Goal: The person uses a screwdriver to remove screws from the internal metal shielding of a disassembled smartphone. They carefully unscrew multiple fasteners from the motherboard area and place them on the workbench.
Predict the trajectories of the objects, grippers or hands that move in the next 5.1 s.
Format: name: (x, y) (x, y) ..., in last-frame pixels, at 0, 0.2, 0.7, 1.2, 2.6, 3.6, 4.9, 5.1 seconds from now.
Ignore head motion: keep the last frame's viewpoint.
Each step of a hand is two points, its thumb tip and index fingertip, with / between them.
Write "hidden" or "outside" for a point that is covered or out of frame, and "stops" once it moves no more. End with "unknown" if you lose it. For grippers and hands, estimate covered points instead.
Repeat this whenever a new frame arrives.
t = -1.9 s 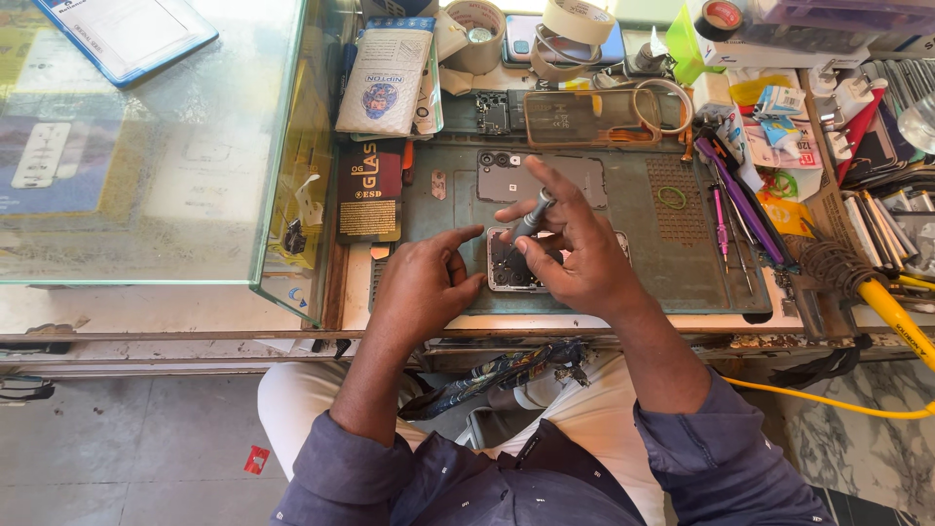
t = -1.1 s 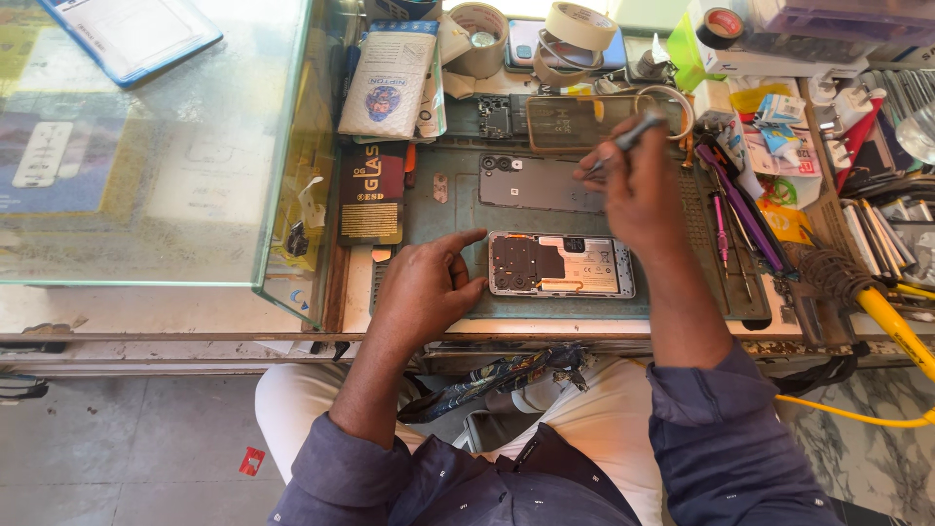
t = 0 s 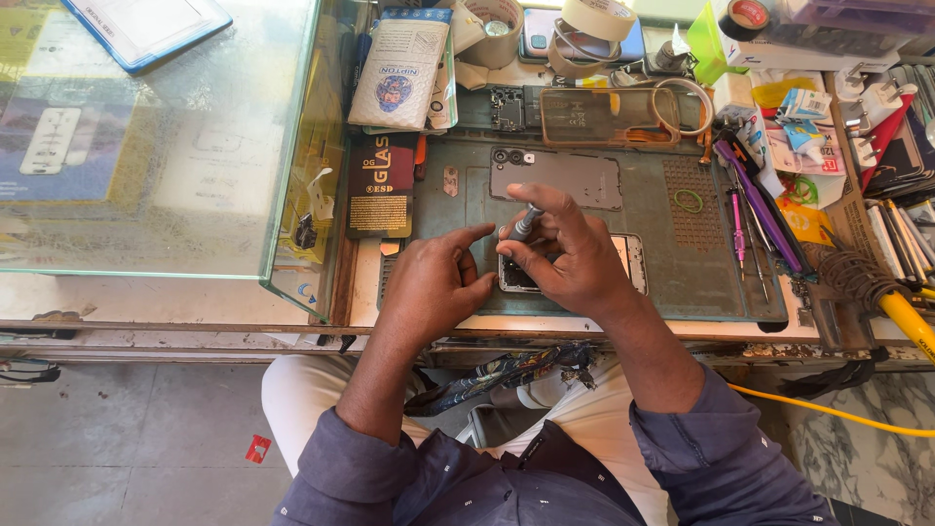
grey precision screwdriver: (523, 225) (521, 228) (521, 230) (525, 224) (525, 228) (528, 226) (624, 150) (630, 149)
right hand: (503, 252)/(516, 187) (499, 253)/(515, 188) (501, 254)/(505, 195) (529, 244)/(508, 182) (528, 242)/(505, 195) (539, 244)/(505, 194) (605, 154)/(620, 132) (618, 148)/(632, 138)

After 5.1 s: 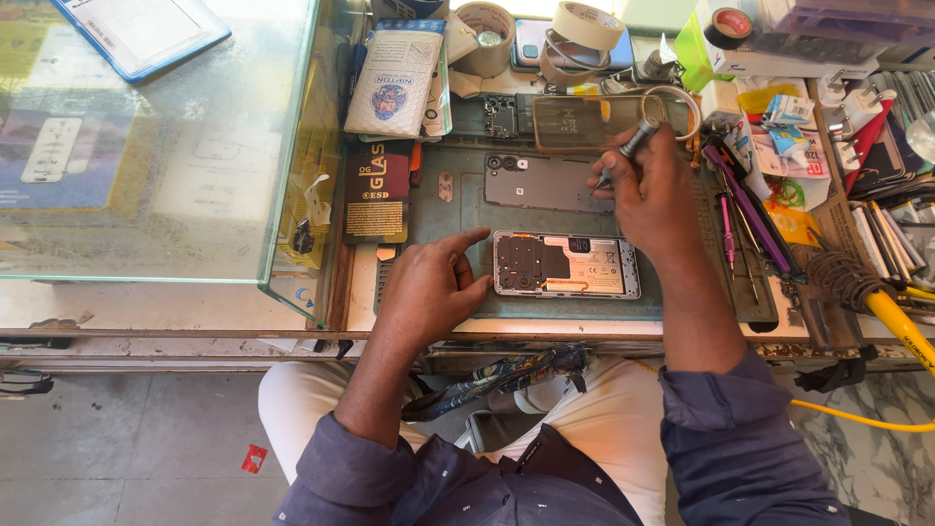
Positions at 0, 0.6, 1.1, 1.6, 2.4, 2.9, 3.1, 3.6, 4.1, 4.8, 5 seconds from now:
grey precision screwdriver: (622, 153) (598, 169) (527, 198) (526, 204) (517, 200) (522, 196) (517, 197) (522, 196) (524, 195) (525, 196) (517, 205)
right hand: (610, 153)/(624, 143) (576, 179)/(599, 147) (507, 216)/(521, 163) (494, 218)/(516, 171) (513, 219)/(489, 167) (496, 216)/(496, 139) (499, 225)/(495, 144) (519, 214)/(502, 145) (536, 221)/(502, 143) (526, 223)/(504, 155) (520, 221)/(499, 158)

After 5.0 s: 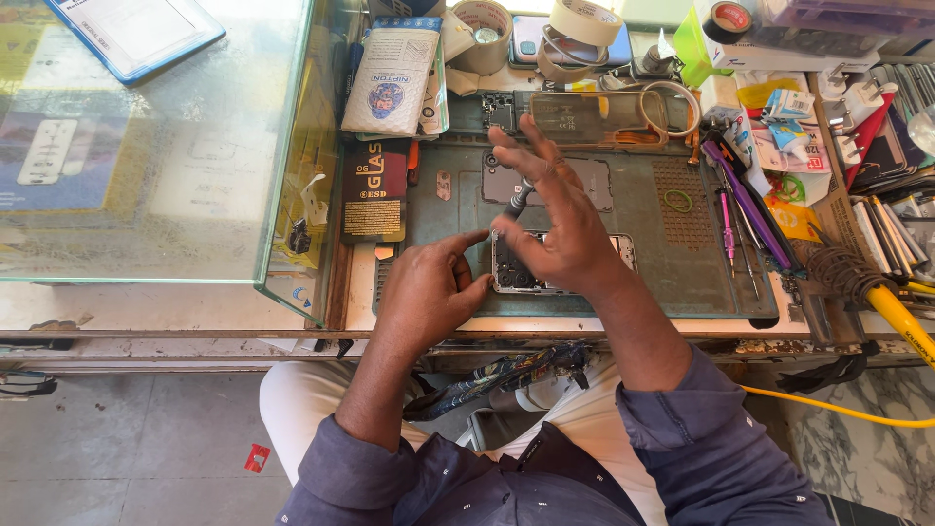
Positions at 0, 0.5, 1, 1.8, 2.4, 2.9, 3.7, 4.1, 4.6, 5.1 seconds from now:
grey precision screwdriver: (516, 203) (525, 195) (517, 205) (524, 197) (577, 160) (616, 150) (560, 196) (558, 197) (555, 201) (552, 202)
right hand: (519, 220)/(497, 156) (526, 217)/(505, 148) (535, 217)/(500, 157) (502, 221)/(513, 141) (559, 181)/(569, 132) (601, 151)/(610, 142) (545, 215)/(564, 149) (543, 214)/(560, 153) (526, 217)/(555, 159) (532, 216)/(546, 162)

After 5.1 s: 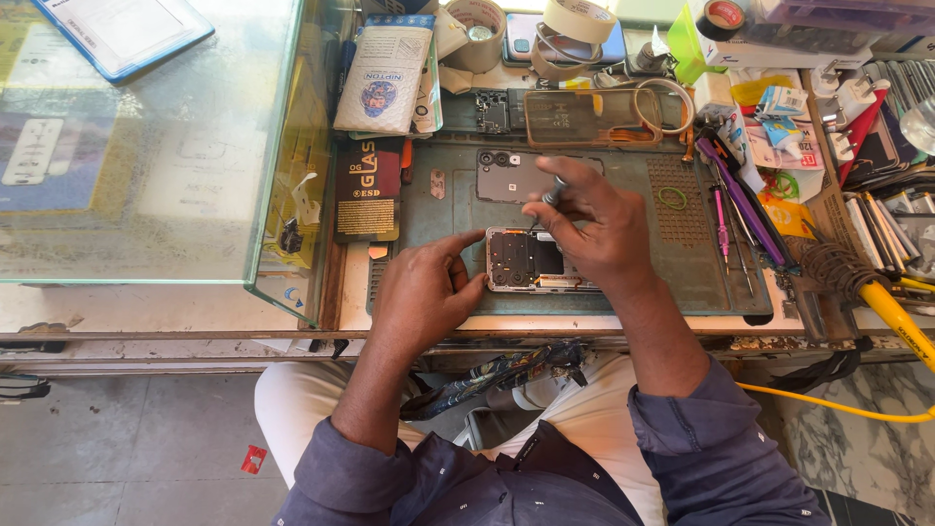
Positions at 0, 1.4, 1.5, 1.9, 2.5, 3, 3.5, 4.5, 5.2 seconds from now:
right hand: (529, 213)/(543, 159) (571, 213)/(546, 146) (554, 212)/(546, 146) (568, 212)/(548, 146) (562, 212)/(552, 151) (570, 215)/(548, 156) (575, 212)/(548, 157) (550, 209)/(556, 146) (547, 213)/(545, 151)

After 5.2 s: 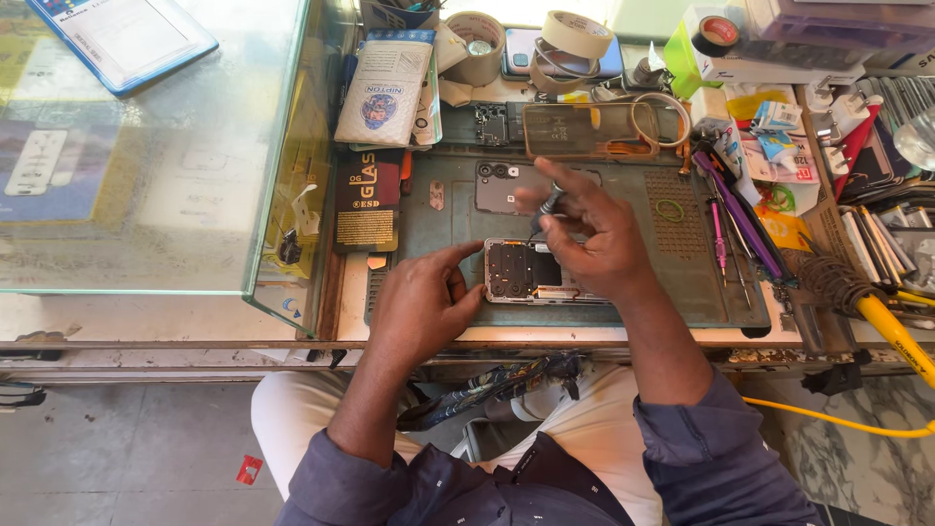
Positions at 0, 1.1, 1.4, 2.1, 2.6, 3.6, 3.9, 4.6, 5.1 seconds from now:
grey precision screwdriver: (548, 206) (552, 205) (553, 201) (622, 159) (621, 161) (581, 215) (565, 217) (533, 208) (522, 212)
right hand: (546, 224)/(545, 163) (555, 224)/(543, 170) (538, 222)/(554, 152) (610, 164)/(627, 141) (616, 154)/(626, 148) (555, 225)/(587, 173) (540, 232)/(567, 176) (511, 224)/(530, 170) (505, 223)/(506, 169)

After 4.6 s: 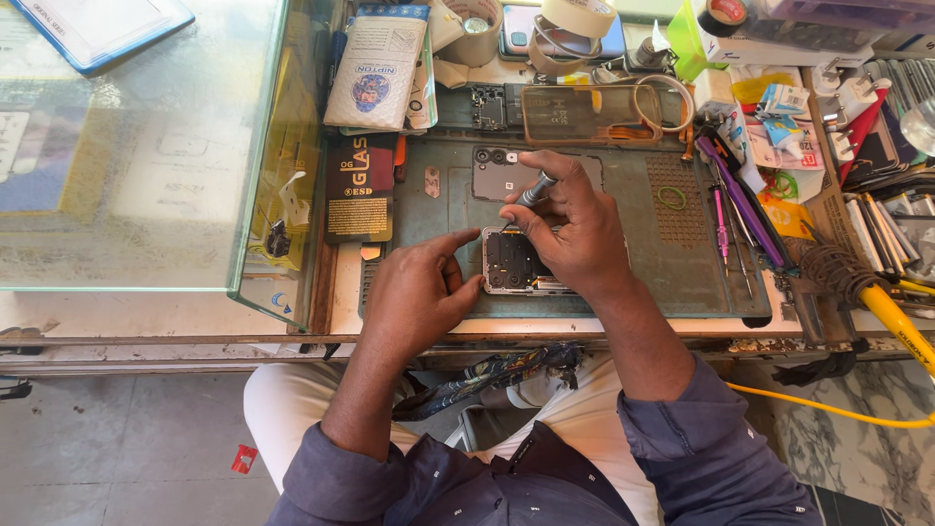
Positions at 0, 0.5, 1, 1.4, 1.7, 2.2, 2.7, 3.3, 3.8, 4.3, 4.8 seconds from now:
right hand: (508, 212)/(528, 156) (502, 211)/(503, 155) (513, 213)/(510, 147) (539, 204)/(515, 142) (544, 205)/(515, 144) (547, 209)/(518, 144) (549, 210)/(519, 148) (534, 207)/(519, 146) (532, 206)/(516, 148) (535, 211)/(518, 153) (547, 213)/(515, 157)

